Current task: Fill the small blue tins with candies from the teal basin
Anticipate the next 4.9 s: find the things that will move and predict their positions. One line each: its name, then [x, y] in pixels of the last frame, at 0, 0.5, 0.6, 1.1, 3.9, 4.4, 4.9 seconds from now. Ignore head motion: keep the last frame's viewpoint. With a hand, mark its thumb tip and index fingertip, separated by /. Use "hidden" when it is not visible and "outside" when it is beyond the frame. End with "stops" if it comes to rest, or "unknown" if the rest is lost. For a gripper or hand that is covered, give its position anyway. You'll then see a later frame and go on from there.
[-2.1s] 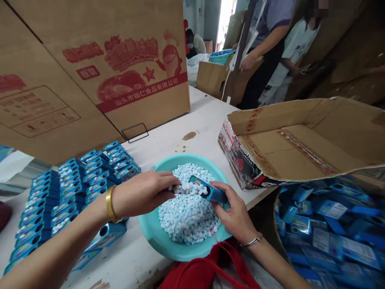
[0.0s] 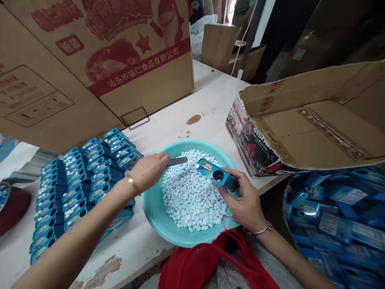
metal scoop: [175, 161] [190, 202] [192, 200] [193, 180] hidden [185, 170] [193, 171]
small blue tin: hidden hidden hidden hidden [340, 214] [255, 169] [295, 171]
small blue tin: hidden hidden hidden hidden [351, 209] [256, 160] [245, 162]
left hand: [167, 166]/[168, 166] [190, 209]/[196, 202] [189, 208]/[191, 200] [180, 184]/[181, 184] unknown
right hand: [220, 186]/[223, 172] [218, 186]/[225, 173] [219, 186]/[225, 173] [221, 189]/[219, 173] [321, 208]/[329, 204] [247, 175]/[252, 156] [305, 167]/[281, 160]

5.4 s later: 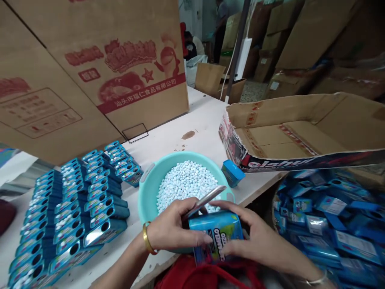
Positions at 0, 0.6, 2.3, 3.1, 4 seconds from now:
metal scoop: [203, 202] [189, 190] [182, 198] [186, 185] [191, 206]
small blue tin: [217, 238] [236, 184] [213, 180] [209, 187] [213, 181]
left hand: [209, 238]/[203, 216] [183, 195]/[187, 194] [177, 201]/[179, 201] [176, 188]/[178, 187] [189, 211]/[194, 209]
right hand: [227, 239]/[218, 197] [246, 185]/[238, 181] [217, 193]/[223, 179] [216, 197]/[213, 183] [216, 193]/[221, 179]

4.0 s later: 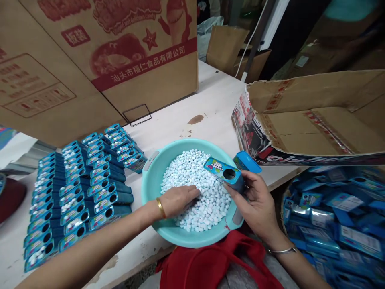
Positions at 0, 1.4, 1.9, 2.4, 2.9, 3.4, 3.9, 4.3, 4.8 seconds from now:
metal scoop: [196, 197] [195, 192] [188, 183] [206, 170] [194, 193] [185, 184] [205, 175] [204, 178] [107, 164]
small blue tin: [224, 174] [222, 174] [219, 177] [219, 181] [220, 174] [219, 176] [216, 178] [204, 185] [131, 171]
small blue tin: [248, 164] [248, 164] [248, 164] [248, 164] [248, 164] [248, 164] [248, 164] [248, 164] [255, 169]
left hand: [193, 201]/[198, 200] [191, 191]/[194, 191] [179, 190]/[185, 184] [183, 174]/[188, 177] [190, 196]/[194, 195] [178, 192]/[183, 186] [189, 183]/[187, 191] [200, 199]/[197, 180] [118, 174]/[110, 175]
right hand: [227, 188]/[235, 173] [226, 187]/[232, 173] [224, 190]/[227, 175] [225, 191]/[224, 176] [224, 188]/[229, 173] [223, 189]/[227, 174] [223, 190]/[225, 175] [221, 196]/[222, 178] [251, 168]/[260, 158]

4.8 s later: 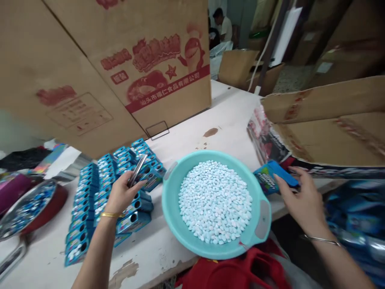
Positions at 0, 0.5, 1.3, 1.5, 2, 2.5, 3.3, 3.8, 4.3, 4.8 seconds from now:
metal scoop: [137, 171] [159, 165] [210, 190] [223, 196] [212, 184] [225, 182] [215, 207] [220, 187] [204, 169] [215, 214]
small blue tin: [276, 177] [299, 195] [302, 197] [291, 200] [256, 192] [243, 194] [256, 181] [237, 190] [246, 185] [251, 182]
left hand: [146, 180]/[139, 180] [164, 176]/[161, 170] [215, 209]/[219, 205] [224, 202]/[224, 196] [203, 190]/[206, 185] [207, 183]/[209, 186] [215, 215]/[217, 209] [210, 192]/[211, 194] [195, 174]/[197, 175] [215, 221]/[219, 216]
right hand: [271, 177]/[280, 166] [324, 202]/[316, 196] [306, 214]/[298, 195] [295, 211]/[292, 191] [262, 204]/[261, 186] [251, 206]/[247, 188] [256, 193]/[263, 180] [248, 203]/[241, 184] [251, 198]/[253, 182] [251, 195]/[259, 181]

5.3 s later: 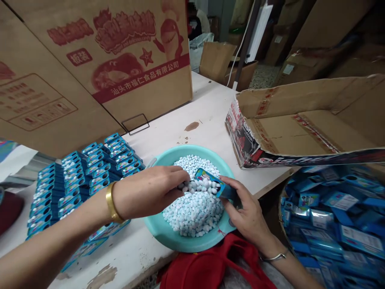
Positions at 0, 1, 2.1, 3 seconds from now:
metal scoop: [194, 186] [193, 210] [180, 158] [184, 195]
small blue tin: [215, 185] [221, 177] stops
left hand: [181, 192]/[185, 192] [193, 217]/[198, 211] [171, 165]/[173, 165] [180, 204]/[183, 197]
right hand: [225, 197]/[221, 180] [223, 190]/[228, 175] stops

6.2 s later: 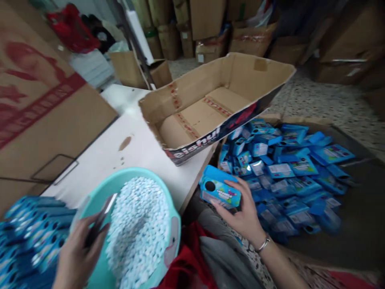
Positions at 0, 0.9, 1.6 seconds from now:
metal scoop: hidden [129, 220] [94, 254]
small blue tin: [220, 193] [204, 197] [145, 226]
small blue tin: [219, 176] [161, 180] [161, 180]
right hand: [216, 200]/[225, 183] [203, 191]/[199, 175] [143, 246]/[141, 202]

